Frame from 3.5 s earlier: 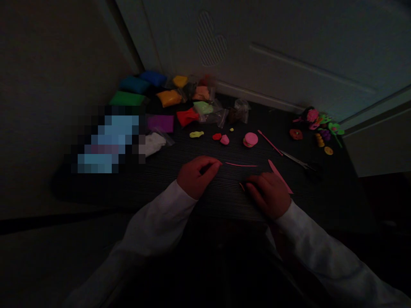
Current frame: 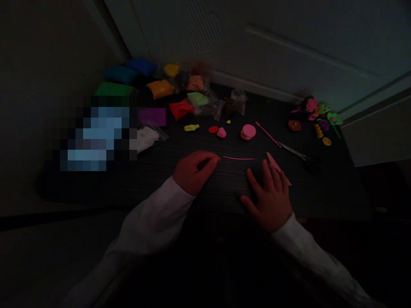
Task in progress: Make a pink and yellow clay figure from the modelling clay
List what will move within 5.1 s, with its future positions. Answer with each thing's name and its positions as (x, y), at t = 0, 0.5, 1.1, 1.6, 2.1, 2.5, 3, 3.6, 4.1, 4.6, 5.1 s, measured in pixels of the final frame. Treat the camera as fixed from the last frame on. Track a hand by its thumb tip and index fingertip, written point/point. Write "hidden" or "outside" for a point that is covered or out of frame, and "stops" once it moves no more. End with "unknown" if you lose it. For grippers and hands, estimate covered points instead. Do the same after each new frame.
thin yellow clay strip: hidden hidden hidden (244, 177) (233, 181) (240, 181) hidden hidden hidden (238, 182) (237, 178)
left hand: (217, 160)/(219, 160) (217, 160)/(219, 160) (217, 160)/(219, 160) (217, 161)/(218, 160) (219, 166)/(221, 164) (235, 196)/(238, 181) (241, 195)/(237, 180) (249, 206)/(237, 183) (250, 205)/(236, 180) (249, 208)/(237, 180) (249, 205)/(234, 178)
right hand: (240, 198)/(246, 172) (239, 199)/(244, 173) (242, 195)/(245, 172) (248, 187)/(253, 172) (239, 184)/(235, 179) (244, 198)/(241, 180) (238, 199)/(237, 179) (237, 203)/(238, 181) (237, 201)/(239, 180) stops

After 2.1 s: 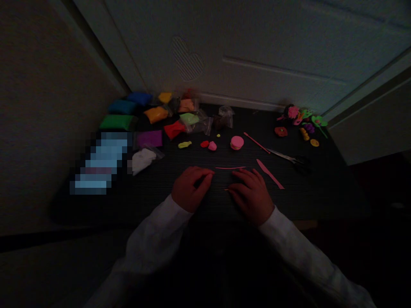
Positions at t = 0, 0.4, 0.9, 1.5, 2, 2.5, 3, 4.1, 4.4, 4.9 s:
left hand: (211, 177)/(214, 175) (229, 204)/(231, 189) (235, 203)/(230, 189) (243, 213)/(231, 192) (244, 211)/(230, 188) (244, 215)/(231, 189) (243, 212)/(228, 187) (217, 199)/(214, 181) stops
right hand: (232, 192)/(229, 188) (238, 206)/(234, 188) (233, 207)/(230, 187) (232, 211)/(231, 189) (232, 209)/(233, 188) (233, 212)/(233, 189) (233, 210)/(235, 188) (228, 212)/(230, 189) (229, 214)/(232, 190) (231, 208)/(232, 186)

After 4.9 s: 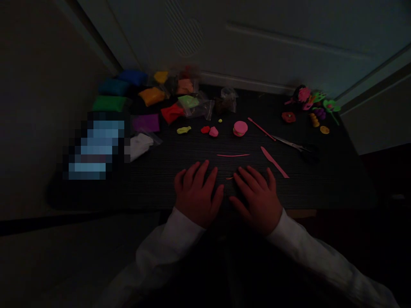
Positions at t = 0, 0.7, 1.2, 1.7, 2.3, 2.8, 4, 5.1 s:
thin yellow clay strip: (231, 179) (235, 178) hidden hidden hidden (235, 181) (244, 166) hidden
left hand: (220, 188)/(217, 170) (219, 188)/(217, 172) (219, 189)/(218, 172) (220, 188)/(218, 172) (220, 189)/(218, 172) (224, 184)/(227, 175) (228, 167)/(235, 163) (250, 167)/(241, 169)
right hand: (233, 196)/(234, 174) (241, 184)/(242, 182) (237, 199)/(233, 173) (236, 201)/(231, 175) (234, 205)/(228, 178) (244, 190)/(242, 180) (252, 173)/(248, 166) (248, 169)/(244, 166)

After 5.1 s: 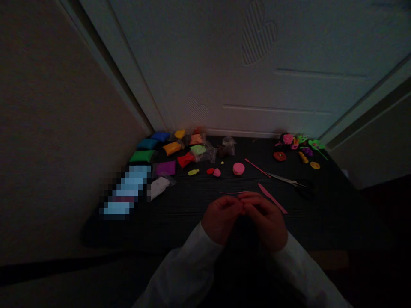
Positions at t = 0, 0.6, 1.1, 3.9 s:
left hand: (244, 205)/(239, 206) (241, 201)/(233, 196) (196, 177)/(199, 184) (171, 123)/(168, 118)
right hand: (245, 206)/(241, 204) (239, 211)/(236, 207) (271, 188)/(268, 185) (304, 215)/(298, 206)

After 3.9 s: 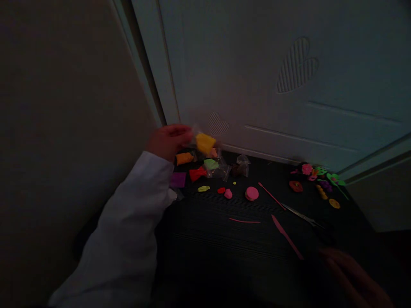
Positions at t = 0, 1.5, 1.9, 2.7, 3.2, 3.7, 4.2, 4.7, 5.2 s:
bag of yellow clay: (204, 142) (249, 258) (248, 259) (245, 260) (244, 257) (241, 250) (248, 251) (244, 251) (249, 254)
left hand: (194, 136)/(192, 131) (253, 279)/(250, 290) (254, 281)/(250, 297) (254, 291)/(252, 304) (251, 292)/(246, 307) (255, 288)/(250, 301) (259, 290)/(256, 301) (256, 285)/(251, 300) (255, 288)/(252, 306)
right hand: (329, 268)/(320, 253) (258, 301)/(251, 288) (258, 288)/(251, 287) (256, 301)/(254, 301) (254, 300)/(251, 302) (256, 293)/(250, 286) (261, 291)/(259, 293) (260, 285)/(259, 287) (260, 286)/(259, 290)

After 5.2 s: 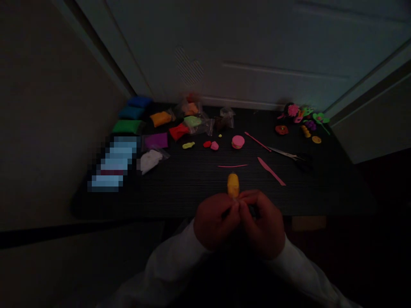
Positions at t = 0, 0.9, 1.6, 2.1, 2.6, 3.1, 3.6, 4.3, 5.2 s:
bag of yellow clay: (233, 187) (232, 185) (231, 190) (235, 190) (231, 201) (235, 203) (206, 189) (186, 182) (211, 192)
small lump of yellow clay: hidden hidden hidden hidden hidden hidden (288, 176) (239, 189) (247, 191)
left hand: (237, 206)/(236, 217) (231, 206)/(229, 214) (238, 209)/(234, 230) (226, 205)/(218, 175) (235, 207)/(232, 190) (240, 209)/(236, 195) (207, 189)/(203, 181) (190, 183)/(184, 175) (212, 193)/(208, 183)
right hand: (241, 204)/(240, 206) (235, 208)/(235, 214) (246, 197)/(250, 217) (249, 198)/(252, 202) (253, 208)/(242, 198) (247, 209)/(243, 205) (299, 173)/(289, 176) (245, 198)/(237, 191) (252, 202)/(248, 193)

